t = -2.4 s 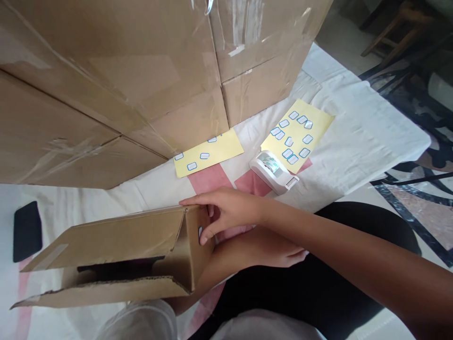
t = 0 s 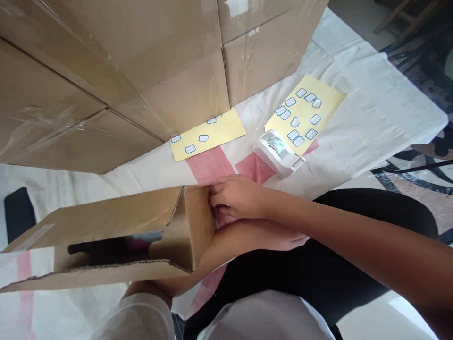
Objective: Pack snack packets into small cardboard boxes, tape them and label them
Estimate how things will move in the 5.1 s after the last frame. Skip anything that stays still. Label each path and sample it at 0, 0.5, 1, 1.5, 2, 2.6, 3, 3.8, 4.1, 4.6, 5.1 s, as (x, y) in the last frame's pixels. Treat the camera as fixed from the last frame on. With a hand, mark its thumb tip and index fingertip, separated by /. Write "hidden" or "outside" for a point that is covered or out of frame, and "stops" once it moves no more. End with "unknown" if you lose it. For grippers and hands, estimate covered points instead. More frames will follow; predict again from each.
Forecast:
small cardboard box: (120, 238) (121, 238) (126, 236) (125, 258) (129, 259) (134, 253) (136, 255) (134, 253) (130, 250) (129, 254) (153, 244)
purple snack packet: (142, 240) (142, 239) (142, 233) (131, 251) (133, 251) hidden hidden hidden hidden hidden hidden
right hand: (219, 208)/(217, 211) (220, 205)/(225, 212) (214, 210)/(211, 217) (204, 222)/(206, 219) (208, 222)/(209, 225) (193, 227)/(192, 203) (197, 224)/(193, 204) (195, 228)/(190, 204) (192, 225)/(190, 200) (190, 229)/(189, 200) (193, 199)/(202, 184)

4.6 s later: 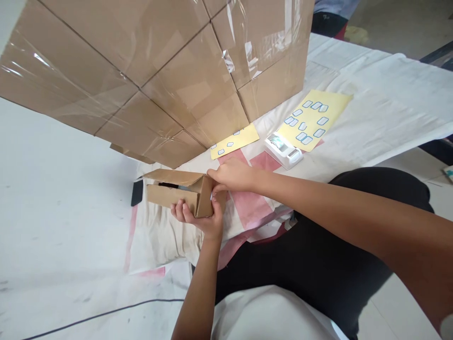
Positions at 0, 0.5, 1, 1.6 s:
small cardboard box: (182, 193) (192, 183) (200, 182) (204, 183)
left hand: (213, 199)/(186, 203) (232, 186)/(211, 180) (194, 201)/(172, 197) (171, 196)/(173, 193)
right hand: (212, 193)/(215, 178) (209, 155)/(218, 159) (211, 155)/(204, 149) (212, 159)/(207, 152)

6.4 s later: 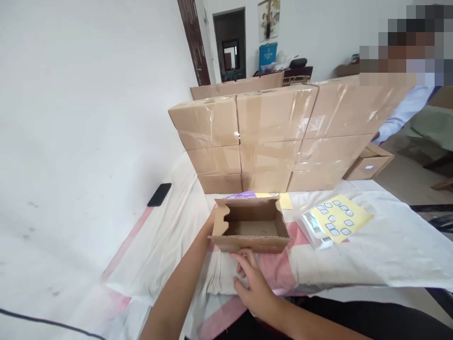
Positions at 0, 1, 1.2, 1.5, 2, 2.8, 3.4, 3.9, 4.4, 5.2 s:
small cardboard box: (251, 227) (255, 243) (255, 246) (256, 245) (257, 232) (260, 229) (267, 228) (271, 225) (275, 225) (267, 207)
purple snack packet: (242, 195) (248, 193) (257, 191) (253, 205) (247, 208) (249, 217) (258, 210) stops
left hand: (226, 196)/(229, 199) (219, 194)/(219, 195) (235, 213)/(224, 199) (236, 228)/(229, 202) (226, 220)/(228, 210) (226, 219)/(228, 207) (223, 221)/(230, 206) (235, 218)/(225, 200) (278, 237)/(274, 214) (329, 255)/(327, 227)
right hand: (236, 280)/(227, 257) (269, 223)/(263, 182) (280, 218)/(274, 179) (274, 225)/(262, 191) (261, 229)/(251, 206) (262, 224)/(258, 224) (300, 227)/(291, 225) (302, 196)/(297, 189) (295, 210)/(292, 215) (331, 226)/(337, 237)

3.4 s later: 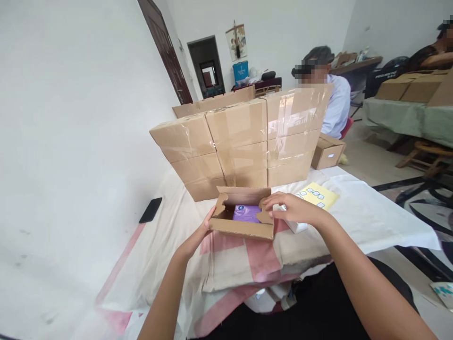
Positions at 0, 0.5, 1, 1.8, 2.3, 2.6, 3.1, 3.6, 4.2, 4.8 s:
small cardboard box: (243, 216) (248, 214) (252, 214) (245, 200) stops
left hand: (207, 218)/(214, 205) (219, 215)/(210, 201) (257, 224)/(253, 206) (304, 234)/(300, 211) (298, 228)/(295, 208) (298, 231)/(285, 205) (296, 231)/(285, 206) (293, 230)/(289, 209) (293, 230)/(294, 213) (294, 230)/(293, 214)
right hand: (270, 211)/(265, 212) (269, 186)/(267, 181) (267, 198)/(266, 204) (302, 209)/(306, 217) (296, 212)/(299, 221) (294, 210)/(301, 219) (297, 212)/(306, 221) (300, 216)/(307, 221) (303, 220)/(309, 224) (305, 219)/(312, 225)

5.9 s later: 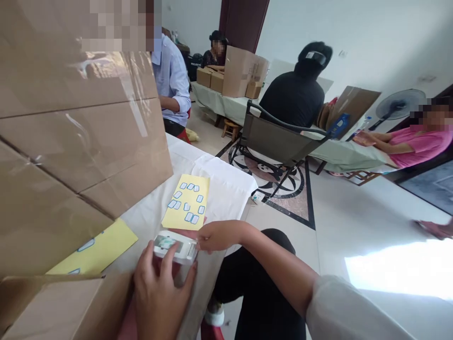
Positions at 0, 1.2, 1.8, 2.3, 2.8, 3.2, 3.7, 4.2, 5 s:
small cardboard box: (64, 310) (64, 310) (64, 310) (64, 310) (64, 310) (64, 310) outside outside hidden
strip of clear tape: hidden hidden hidden hidden hidden (192, 258) (165, 304) hidden hidden
left hand: (190, 260)/(175, 246) (192, 263)/(175, 244) (191, 262)/(175, 244) (190, 262)/(176, 244) (187, 262)/(175, 244) (186, 269)/(173, 247) unknown
right hand: (201, 250)/(203, 255) (185, 252)/(196, 256) (193, 254)/(202, 258) (192, 257)/(201, 261) (195, 256)/(207, 253) (185, 266)/(205, 258) (160, 308)/(184, 280) unknown

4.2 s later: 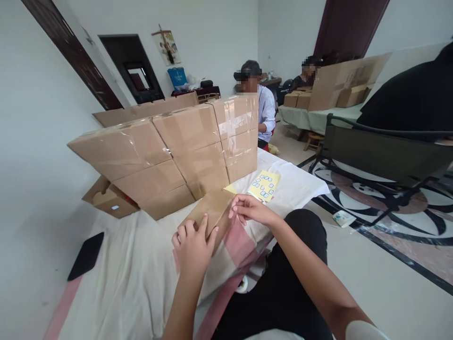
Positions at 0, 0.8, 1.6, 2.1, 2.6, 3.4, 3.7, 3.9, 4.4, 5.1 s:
small cardboard box: (207, 217) (205, 222) (198, 227) stops
strip of clear tape: (231, 212) (202, 228) (188, 219) (195, 219) stops
left hand: (212, 227)/(205, 217) (189, 238)/(192, 242) (178, 221)/(178, 232) (189, 225)/(188, 226) (186, 221)/(182, 218) (186, 220)/(179, 219) stops
right hand: (232, 208)/(236, 210) (215, 219)/(209, 208) (202, 215)/(198, 205) (203, 214)/(199, 205) (203, 214)/(199, 206) (213, 203)/(211, 205) (258, 180)/(258, 181) (255, 185)/(257, 184) (256, 184)/(256, 185) (257, 182)/(256, 183)

